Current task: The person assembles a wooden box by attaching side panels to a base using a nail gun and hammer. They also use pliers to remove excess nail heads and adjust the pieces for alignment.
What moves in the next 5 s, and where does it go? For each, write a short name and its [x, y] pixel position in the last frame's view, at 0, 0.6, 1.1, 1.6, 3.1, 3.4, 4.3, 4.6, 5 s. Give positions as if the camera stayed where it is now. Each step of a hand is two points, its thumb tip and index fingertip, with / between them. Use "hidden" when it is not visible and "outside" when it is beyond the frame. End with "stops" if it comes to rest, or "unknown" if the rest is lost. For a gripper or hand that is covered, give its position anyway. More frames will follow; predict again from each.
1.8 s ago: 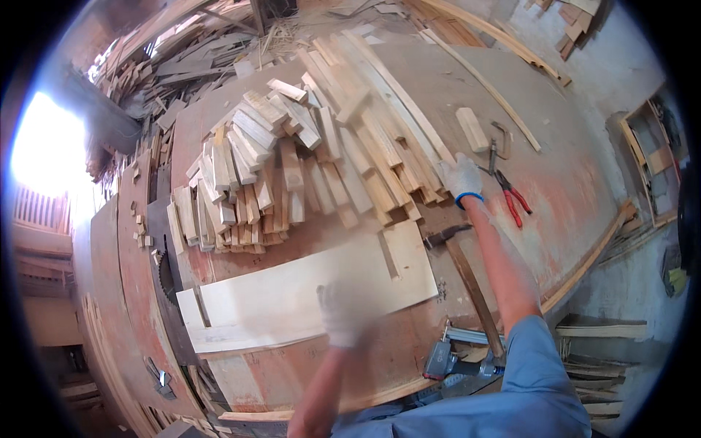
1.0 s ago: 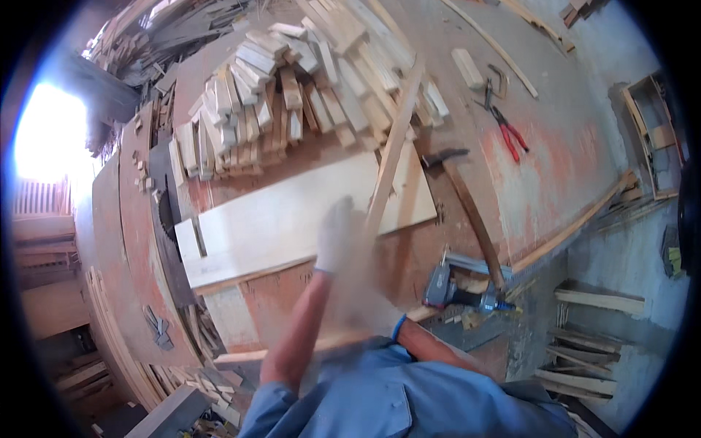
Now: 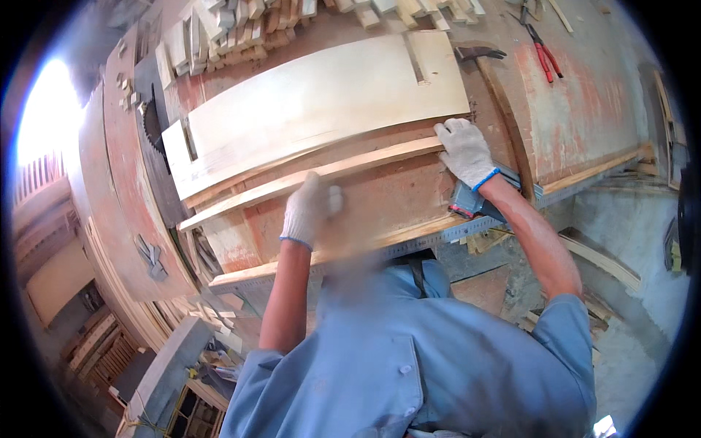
long thin wooden strip: [318, 175] [316, 169] [331, 165] hidden hidden hidden hidden hidden hidden
slotted plywood panel: [312, 101] [312, 101] [312, 101] [327, 115] [301, 133] [304, 129] [341, 110] [347, 104] [336, 118]
left hand: [316, 173]/[327, 181] [321, 175]/[330, 180] [182, 191]/[175, 189] [183, 208]/[176, 203] [195, 215]/[186, 206] [192, 218]/[183, 208] [393, 152]/[409, 138] [391, 155]/[410, 140] [382, 158]/[408, 139]
right hand: [447, 148]/[443, 131] [465, 137]/[466, 115] [469, 115]/[470, 104] [476, 139]/[475, 127] [497, 131]/[495, 119] [482, 134]/[482, 123] [484, 153]/[485, 144] [481, 207]/[489, 184] [485, 225]/[495, 188]

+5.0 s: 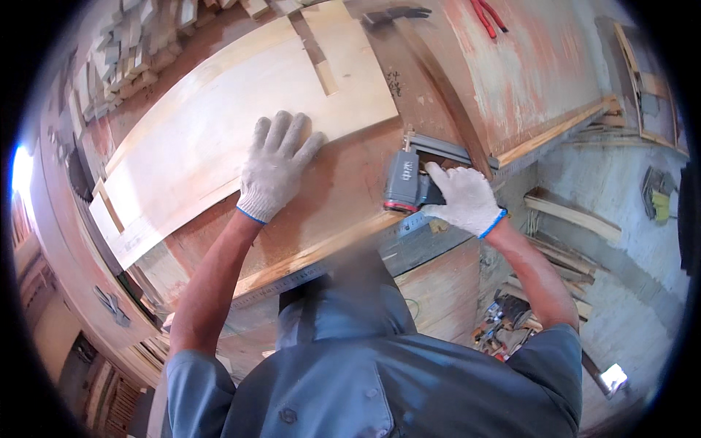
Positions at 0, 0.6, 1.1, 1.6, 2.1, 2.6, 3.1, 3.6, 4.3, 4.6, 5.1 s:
slotted plywood panel: [232, 129] [235, 132] [233, 133] [229, 133] [221, 128] [226, 129] [227, 144] [225, 141] [201, 156] [214, 154] [215, 155]
gray pneumatic nail gun: [427, 178] [445, 126] [436, 139] [431, 143] [404, 147] [464, 195] [369, 217] [243, 243] [212, 249] [214, 255] [226, 254]
left hand: [293, 162]/[316, 134] [293, 166]/[318, 136] [298, 165]/[317, 137] [299, 161]/[318, 135] [299, 158]/[316, 132] [164, 239]/[146, 218] [158, 258]/[140, 243] [178, 258]/[159, 239] [178, 259]/[160, 241] [198, 260]/[182, 241] [179, 261]/[181, 246]
right hand: [431, 212]/[436, 167] [444, 136]/[447, 143] [431, 164]/[431, 159] [418, 161]/[417, 158] [383, 170]/[393, 179] [459, 203]/[458, 200] [367, 238]/[373, 228] [256, 270]/[265, 263] [223, 275]/[234, 263] [221, 279]/[236, 267] [236, 280]/[246, 264]

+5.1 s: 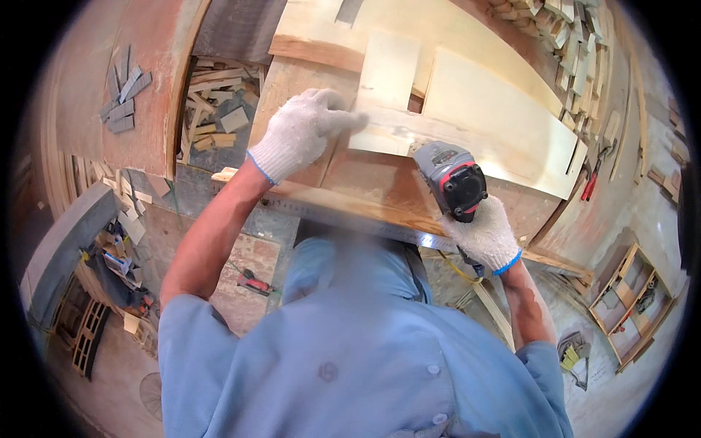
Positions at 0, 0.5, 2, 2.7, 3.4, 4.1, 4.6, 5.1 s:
slotted plywood panel: [484, 115] [487, 119] [528, 148] [521, 145] [520, 149] [550, 168] [550, 159] [554, 162]
gray pneumatic nail gun: [455, 192] [421, 186] [556, 225] [534, 221] [555, 245] [566, 245] stops
wood-handled claw hammer: [559, 214] [559, 214] [559, 214] [559, 214] [559, 214] [564, 200] [577, 255] [576, 255]
left hand: [324, 125]/[355, 118] [329, 127]/[358, 119] [442, 164]/[472, 154] [465, 142]/[477, 119] [460, 156]/[474, 133] [465, 176]/[478, 150] [503, 174]/[522, 160] [502, 173]/[521, 159]
right hand: [444, 218]/[447, 209] [410, 212]/[417, 197] [553, 221]/[548, 219] [522, 226]/[518, 225] [547, 241]/[550, 242] [541, 212]/[548, 213] [546, 266]/[542, 263] [550, 259]/[548, 259]

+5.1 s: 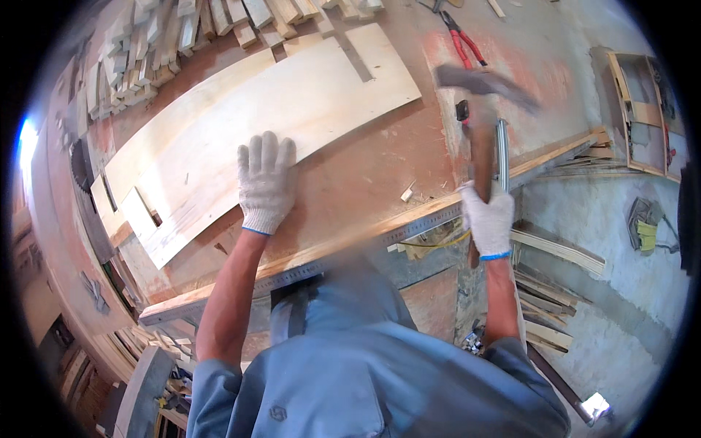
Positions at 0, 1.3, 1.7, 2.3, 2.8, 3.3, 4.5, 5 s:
slotted plywood panel: [266, 118] [190, 185] [182, 192] [172, 204] [167, 218] [167, 218] [235, 150] [250, 133]
wood-handled claw hammer: [482, 148] [267, 214] [234, 226] [194, 231] [132, 232] [181, 253] [351, 172] [438, 138]
left hand: [290, 167]/[285, 138] [182, 249]/[160, 243] [180, 248]/[159, 242] [171, 251]/[153, 243] [155, 292]/[141, 288] [163, 286]/[147, 284] [225, 218]/[207, 199] [221, 220]/[206, 201]
right hand: [461, 184]/[462, 185] [337, 217]/[346, 208] [300, 207]/[307, 202] [252, 217]/[259, 210] [201, 261]/[202, 260] [219, 240]/[226, 232] [391, 198]/[397, 199] [440, 167]/[445, 174]

